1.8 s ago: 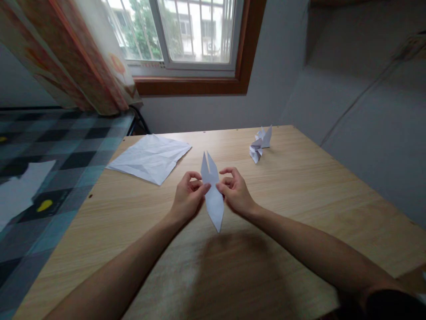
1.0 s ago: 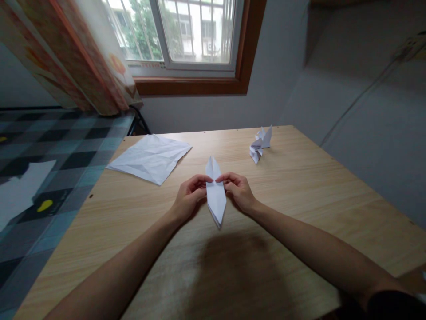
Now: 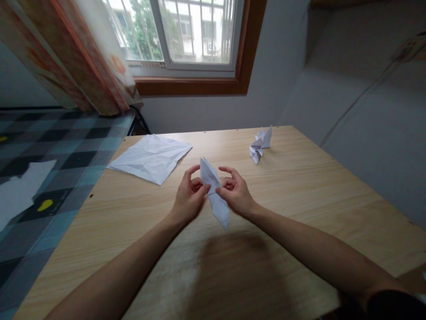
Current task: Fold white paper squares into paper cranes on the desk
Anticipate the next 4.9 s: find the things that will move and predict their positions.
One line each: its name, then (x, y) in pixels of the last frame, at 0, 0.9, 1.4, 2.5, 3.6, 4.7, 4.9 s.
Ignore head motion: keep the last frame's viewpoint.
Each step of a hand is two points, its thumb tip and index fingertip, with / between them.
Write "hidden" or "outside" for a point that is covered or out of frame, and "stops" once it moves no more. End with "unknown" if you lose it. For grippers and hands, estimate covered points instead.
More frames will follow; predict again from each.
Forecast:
white paper crane: (213, 190) (208, 182) (209, 185) (211, 171) (214, 186) (213, 175) (213, 175)
left hand: (212, 187)/(202, 167) (214, 188)/(212, 183) (210, 181)/(210, 182) (213, 189)/(209, 190) (211, 188)/(205, 185) (213, 185)/(211, 188) (214, 186)/(215, 188)
right hand: (214, 188)/(218, 173) (214, 191)/(209, 186) (222, 194)/(209, 189) (214, 188)/(216, 189) (215, 186)/(219, 190) (211, 192)/(217, 182) (211, 194)/(217, 183)

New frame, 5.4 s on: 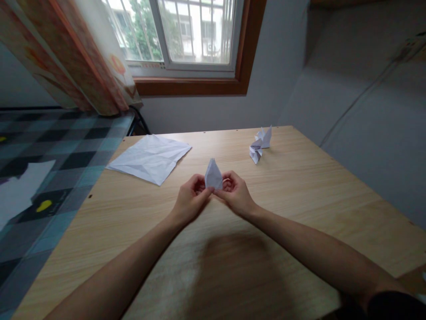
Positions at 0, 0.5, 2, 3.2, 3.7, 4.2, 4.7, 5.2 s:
white paper crane: (213, 176) (214, 176) (215, 190) (214, 188) (213, 186) (213, 187) (213, 190) (213, 186)
left hand: (214, 188)/(210, 186) (213, 188)/(204, 183) (215, 191)/(208, 186) (215, 193)/(207, 181) (215, 190)/(205, 180) (214, 191)/(207, 181) (211, 186)/(207, 182) (220, 201)/(215, 197)
right hand: (210, 192)/(219, 182) (213, 188)/(221, 179) (224, 188)/(225, 174) (221, 182)/(223, 183) (215, 189)/(223, 182) (218, 182)/(224, 178) (216, 185)/(218, 186) (215, 195)/(217, 190)

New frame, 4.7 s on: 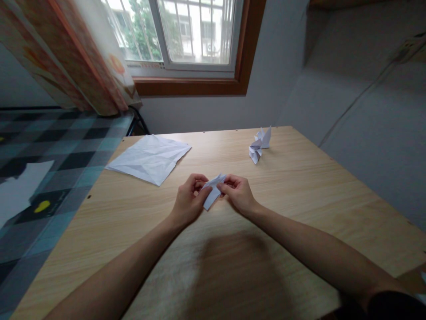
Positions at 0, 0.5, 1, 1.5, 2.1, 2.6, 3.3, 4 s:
white paper crane: (213, 190) (213, 187) (211, 195) (212, 187) (209, 174) (213, 171) (253, 141) (253, 141)
left hand: (210, 186)/(207, 182) (220, 202)/(215, 197) (214, 194)/(210, 204) (201, 185)/(193, 178) (187, 176)/(182, 173) (186, 174)/(182, 172) (189, 176)/(186, 173) (184, 175)/(178, 168)
right hand: (216, 185)/(218, 186) (215, 195)/(217, 190) (212, 200)/(217, 194) (223, 179)/(229, 176) (237, 173)/(237, 170) (239, 169)/(238, 168) (246, 158)/(250, 147) (246, 165)/(248, 154)

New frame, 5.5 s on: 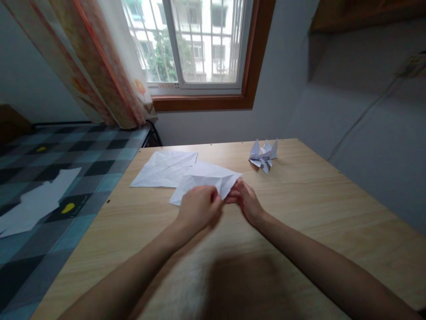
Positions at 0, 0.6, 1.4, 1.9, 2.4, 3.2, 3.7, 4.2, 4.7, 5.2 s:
creased white paper square: (205, 181) (223, 188) (234, 216) (231, 200) (234, 197) (229, 203) (222, 205) (221, 205) (217, 194) (216, 198)
left hand: (216, 197)/(215, 207) (187, 181)/(183, 177) (207, 213)/(212, 218) (201, 205)/(199, 189) (229, 210)/(232, 192) (207, 209)/(210, 191) (239, 230)/(226, 220) (235, 233)/(222, 219) (225, 208)/(218, 214) (228, 218)/(233, 200)
right hand: (236, 182)/(227, 183) (242, 183)/(242, 177) (262, 217)/(254, 219) (259, 201)/(263, 180) (217, 217)/(218, 188) (255, 223)/(248, 210) (242, 225)/(241, 221) (245, 222)/(248, 229) (243, 204)/(237, 196) (251, 215)/(240, 213)

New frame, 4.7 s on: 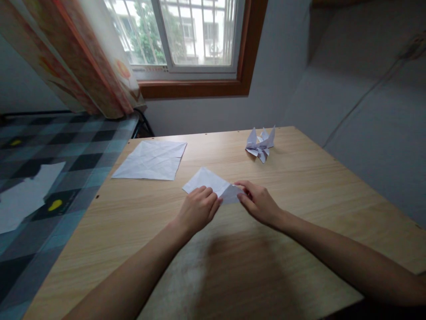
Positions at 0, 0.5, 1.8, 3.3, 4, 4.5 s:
creased white paper square: (213, 186) (212, 190) (227, 199) (223, 194) (221, 193) (218, 187)
left hand: (222, 199)/(214, 205) (225, 209)/(230, 191) (210, 195)/(212, 177) (221, 211)/(215, 184) (224, 220)/(225, 194) (209, 178)/(201, 197)
right hand: (240, 195)/(234, 187) (248, 204)/(237, 203) (244, 211)/(228, 208) (251, 205)/(239, 194) (250, 195)/(249, 199) (222, 203)/(219, 182)

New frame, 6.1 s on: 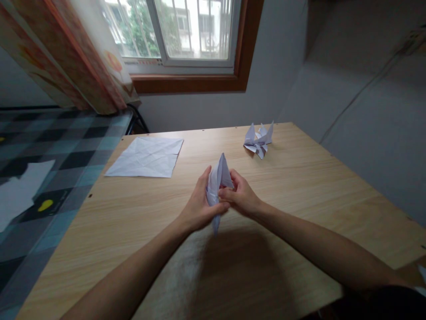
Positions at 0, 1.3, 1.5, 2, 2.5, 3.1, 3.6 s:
creased white paper square: (218, 187) (221, 194) (221, 194) (218, 197) (219, 193) (219, 186) (220, 186)
right hand: (216, 193)/(219, 180) (232, 182)/(222, 181) (236, 189)/(224, 189) (203, 210)/(202, 176) (225, 213)/(224, 180) (229, 206)/(224, 192) (232, 197)/(229, 197)

